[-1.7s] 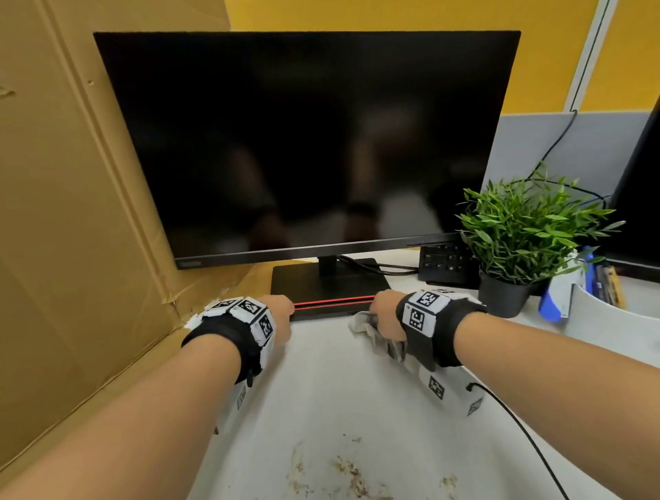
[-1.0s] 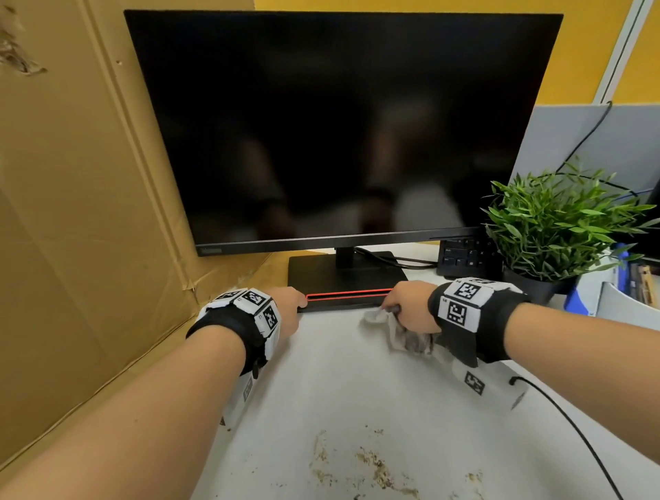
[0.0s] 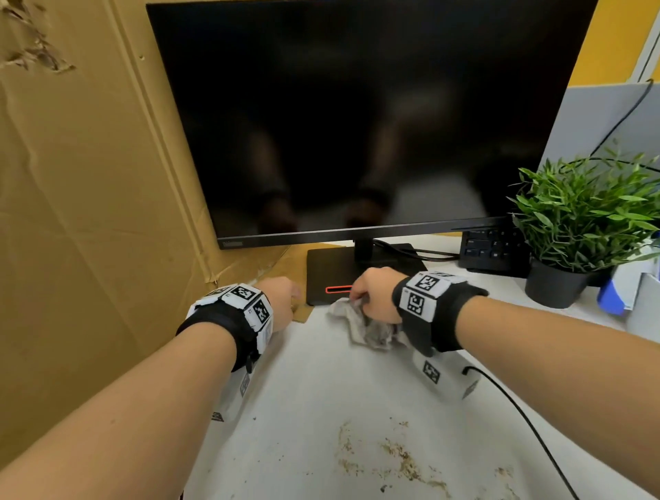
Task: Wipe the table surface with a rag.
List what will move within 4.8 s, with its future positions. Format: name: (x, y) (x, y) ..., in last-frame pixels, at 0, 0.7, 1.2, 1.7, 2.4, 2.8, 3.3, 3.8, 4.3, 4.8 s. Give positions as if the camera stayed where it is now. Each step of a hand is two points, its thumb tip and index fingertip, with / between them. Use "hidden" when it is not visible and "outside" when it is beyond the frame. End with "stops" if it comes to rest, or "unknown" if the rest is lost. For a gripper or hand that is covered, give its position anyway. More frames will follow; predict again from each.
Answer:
grey rag: (363, 325) (417, 327) (456, 325) (462, 279) (551, 349) (562, 390) outside outside (615, 472) (573, 483)
left hand: (277, 309)/(295, 294) (272, 315)/(282, 308) (307, 313)/(312, 311) (381, 312)/(388, 287) (416, 338)/(417, 308) (409, 360)/(409, 329) (444, 421)/(438, 374) (441, 462)/(429, 405) (425, 454)/(409, 401) (425, 466)/(405, 404)
right hand: (366, 303)/(352, 310) (397, 297)/(371, 315) (452, 298)/(424, 306) (465, 266)/(448, 261) (568, 345)/(523, 325) (613, 395)/(550, 373) outside outside/(653, 446) (659, 493)/(596, 440) (610, 499)/(564, 444)

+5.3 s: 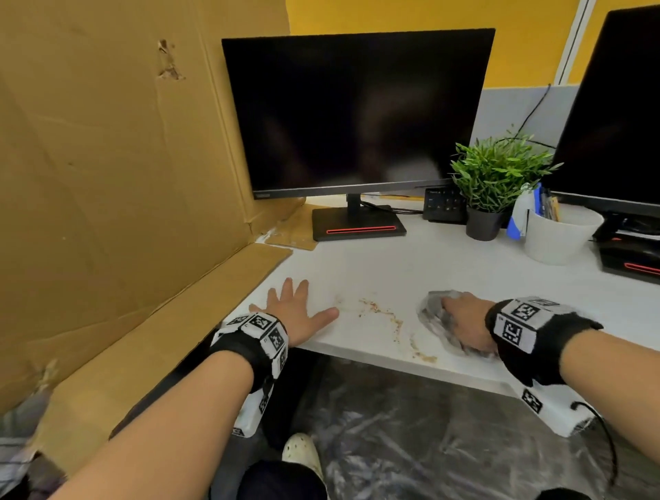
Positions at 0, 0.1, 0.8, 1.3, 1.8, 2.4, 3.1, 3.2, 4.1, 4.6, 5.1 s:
grey rag: (441, 319) (415, 332) (396, 290) (375, 278) (339, 279) (271, 300) (267, 318) (296, 327) (426, 367) (443, 335) (393, 307)
left hand: (334, 309)/(304, 280) (324, 309)/(296, 285) (279, 281)/(254, 286) (251, 287)/(245, 296) (243, 289)/(250, 291) (232, 291)/(245, 287) (218, 294)/(239, 286) (225, 297)/(248, 294) (317, 301)/(329, 288) (310, 309)/(321, 294) (288, 313)/(300, 300)
right hand: (451, 323)/(443, 317) (429, 332)/(425, 339) (407, 289)/(393, 273) (380, 284)/(368, 279) (358, 290)/(331, 278) (295, 293)/(263, 296) (290, 309)/(265, 321) (315, 308)/(287, 329) (447, 368)/(416, 369) (465, 339)/(424, 331) (411, 321)/(389, 299)

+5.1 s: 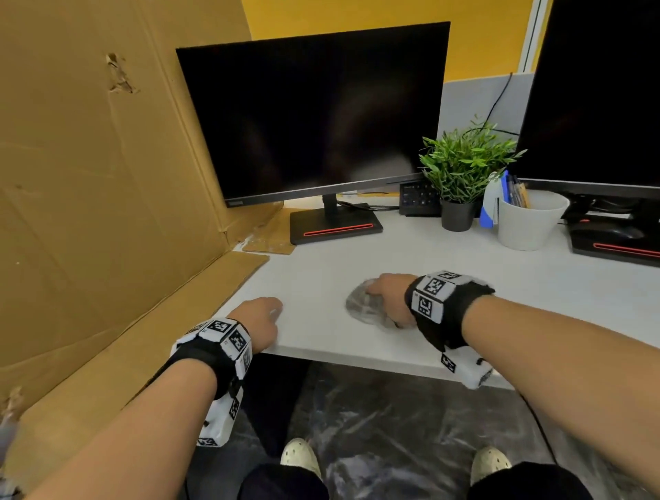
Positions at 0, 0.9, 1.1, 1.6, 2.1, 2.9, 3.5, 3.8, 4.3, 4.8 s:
grey rag: (369, 305) (367, 309) (347, 300) (285, 254) (277, 268) (230, 334) (329, 289) (395, 370) (438, 373) (462, 276)
left hand: (265, 319)/(278, 306) (259, 305)/(275, 298) (243, 303)/(256, 287) (224, 286)/(223, 277) (224, 298)/(213, 291) (218, 287)/(210, 275) (247, 296)/(236, 292) (299, 301)/(291, 287) (364, 314)/(348, 306) (372, 290)/(359, 276)
right hand: (386, 318)/(365, 298) (393, 294)/(356, 299) (362, 311)/(340, 303) (287, 255)/(287, 247) (285, 276)/(270, 259) (245, 323)/(223, 330) (344, 298)/(321, 285) (420, 345)/(376, 371) (461, 355)/(415, 340) (476, 278)/(453, 263)

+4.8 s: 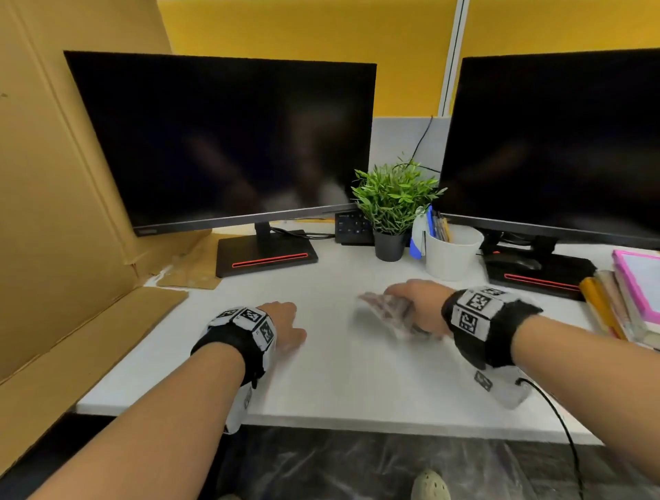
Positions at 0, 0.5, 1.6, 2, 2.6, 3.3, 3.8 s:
grey rag: (394, 313) (301, 280) (326, 272) (311, 283) (316, 279) (393, 290) (474, 328)
left hand: (304, 331)/(291, 314) (247, 307)/(240, 308) (261, 280)/(257, 267) (253, 275)/(248, 260) (239, 289)/(237, 273) (252, 321)/(250, 313) (331, 345)/(324, 330)
right hand: (407, 316)/(386, 300) (318, 286)/(302, 276) (330, 268)/(321, 270) (327, 274)/(309, 281) (332, 278)/(310, 273) (396, 292)/(381, 278) (489, 337)/(461, 316)

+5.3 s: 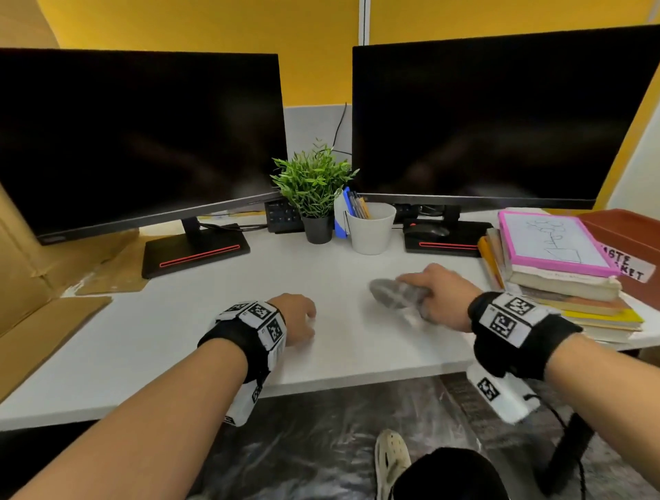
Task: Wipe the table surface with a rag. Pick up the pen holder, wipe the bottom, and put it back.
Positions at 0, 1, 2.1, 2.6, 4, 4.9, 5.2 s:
grey rag: (400, 298) (398, 278) (398, 278) (398, 284) (379, 304) (345, 335) (345, 335)
white pen holder cup: (370, 229) (369, 231) (349, 257) (335, 241) (363, 191) (211, 263) (181, 282)
blue stapler: (350, 203) (348, 204) (353, 206) (332, 195) (328, 149) (181, 220) (150, 240)
bunch of pens: (360, 208) (361, 210) (360, 219) (343, 205) (350, 155) (203, 230) (173, 250)
left hand: (313, 325)/(314, 309) (321, 234)/(287, 209) (356, 255)/(341, 211) (344, 233)/(318, 228) (374, 181)/(356, 180) (227, 252)/(197, 251) (196, 267)/(166, 271)
right hand: (425, 303)/(394, 286) (363, 233)/(379, 227) (339, 259)/(366, 254) (394, 293)/(387, 269) (379, 275)/(352, 267) (295, 292)/(293, 268) (239, 282)/(241, 242)

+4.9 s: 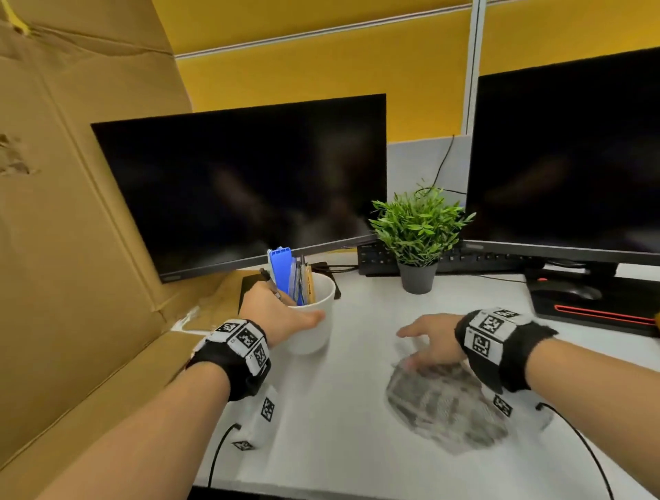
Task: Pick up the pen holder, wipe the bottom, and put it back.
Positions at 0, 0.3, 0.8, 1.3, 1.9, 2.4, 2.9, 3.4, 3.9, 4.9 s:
white pen holder cup: (307, 318) (276, 333) (269, 328) stops
blue stapler: (282, 271) (252, 288) (248, 288) (255, 287) (253, 285) (254, 287) (254, 289) (245, 285) (231, 278) (231, 278)
bunch of pens: (302, 281) (270, 299) (264, 298) (269, 304) (263, 306) (269, 303) (267, 307) (269, 309) (272, 307) (277, 301)
left hand: (327, 311)/(295, 304) (293, 323)/(263, 322) (273, 323)/(252, 295) (255, 275)/(243, 262) (249, 281)/(233, 267) (244, 295)/(232, 278) (239, 310)/(238, 300) (242, 279)/(234, 275) (233, 286)/(230, 281) (268, 297)/(270, 300)
right hand: (400, 365)/(394, 329) (335, 342)/(337, 293) (295, 316)/(287, 289) (267, 282)/(269, 277) (260, 278)/(260, 277) (269, 286)/(270, 273) (265, 292)/(266, 278) (263, 290)/(268, 273) (272, 282)/(272, 276) (270, 280)/(273, 280)

